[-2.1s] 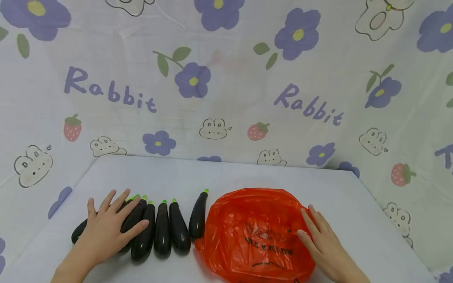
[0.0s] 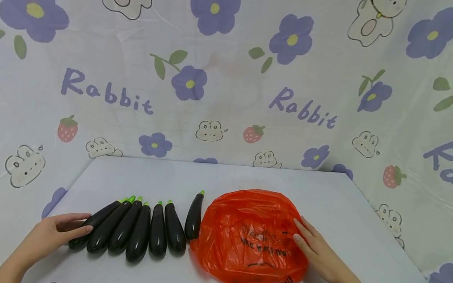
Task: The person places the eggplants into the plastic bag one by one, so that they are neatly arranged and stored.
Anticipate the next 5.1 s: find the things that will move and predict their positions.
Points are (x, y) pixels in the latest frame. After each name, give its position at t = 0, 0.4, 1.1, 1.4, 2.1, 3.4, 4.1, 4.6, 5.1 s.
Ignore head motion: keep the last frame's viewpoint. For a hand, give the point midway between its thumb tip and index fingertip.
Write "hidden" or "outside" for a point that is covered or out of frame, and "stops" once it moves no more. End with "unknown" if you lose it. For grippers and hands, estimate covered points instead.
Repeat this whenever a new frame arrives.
dark eggplant with green stem: (94, 223) (93, 221) (92, 214) (95, 211) (100, 207) (110, 209) (122, 213) (129, 216) (158, 217)
left hand: (108, 213) (106, 211) (105, 206) (108, 204) (112, 201) (120, 201) (131, 204) (137, 206) (162, 209)

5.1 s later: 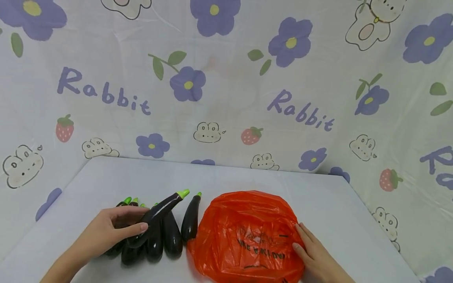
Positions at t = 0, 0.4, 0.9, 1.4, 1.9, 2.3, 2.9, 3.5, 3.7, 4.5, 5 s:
dark eggplant with green stem: (154, 219) (180, 225) (195, 225) (214, 227) (226, 230) (239, 240) (254, 241) (257, 243) (257, 242) (266, 242) (273, 242)
left hand: (159, 211) (182, 215) (200, 215) (216, 217) (228, 220) (241, 229) (256, 231) (259, 232) (259, 232) (267, 231) (274, 230)

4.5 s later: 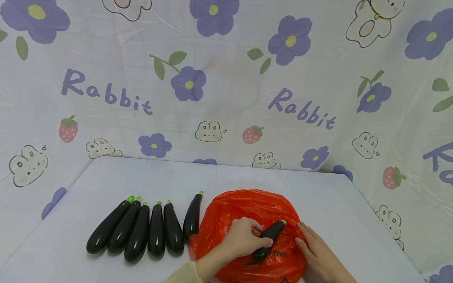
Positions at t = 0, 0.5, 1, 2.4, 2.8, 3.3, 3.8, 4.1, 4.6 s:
dark eggplant with green stem: (268, 241) (274, 240) (276, 240) (282, 241) (283, 242) (283, 244) stops
left hand: (269, 229) (275, 228) (276, 229) (279, 231) (280, 232) (281, 232) (282, 234) stops

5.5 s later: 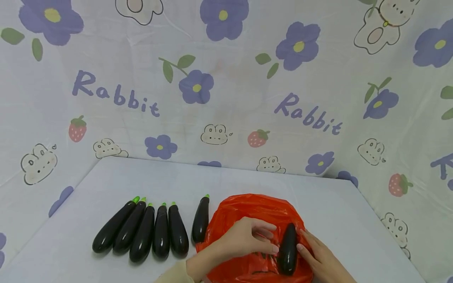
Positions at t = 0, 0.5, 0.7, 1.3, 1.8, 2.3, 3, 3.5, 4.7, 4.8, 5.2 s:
left hand: (276, 229) (234, 226) (212, 226) (138, 198) (116, 203) (118, 207) (120, 209) (122, 211) (124, 214) stops

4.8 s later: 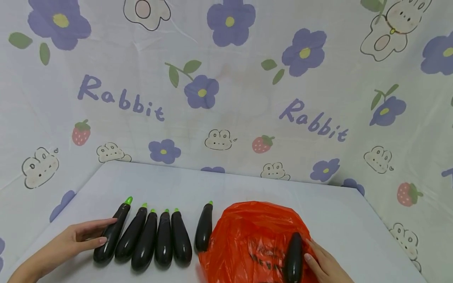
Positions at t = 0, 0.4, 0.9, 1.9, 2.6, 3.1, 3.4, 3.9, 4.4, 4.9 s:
dark eggplant with green stem: (112, 233) (112, 234) (111, 234) (110, 225) (115, 223) (116, 224) (117, 223) (121, 226) (132, 220) (166, 222)
left hand: (127, 219) (127, 219) (126, 219) (126, 212) (129, 210) (131, 212) (131, 211) (133, 213) (142, 208) (174, 208)

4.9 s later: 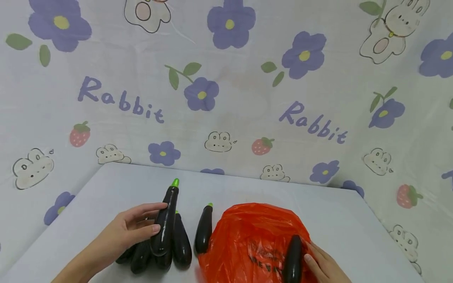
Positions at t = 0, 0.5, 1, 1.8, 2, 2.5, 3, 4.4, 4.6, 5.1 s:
dark eggplant with green stem: (165, 221) (206, 230) (233, 247) (260, 256) (262, 262) (273, 267) (277, 262) (281, 260) stops
left hand: (173, 207) (211, 216) (237, 231) (263, 241) (266, 246) (277, 251) (281, 248) stops

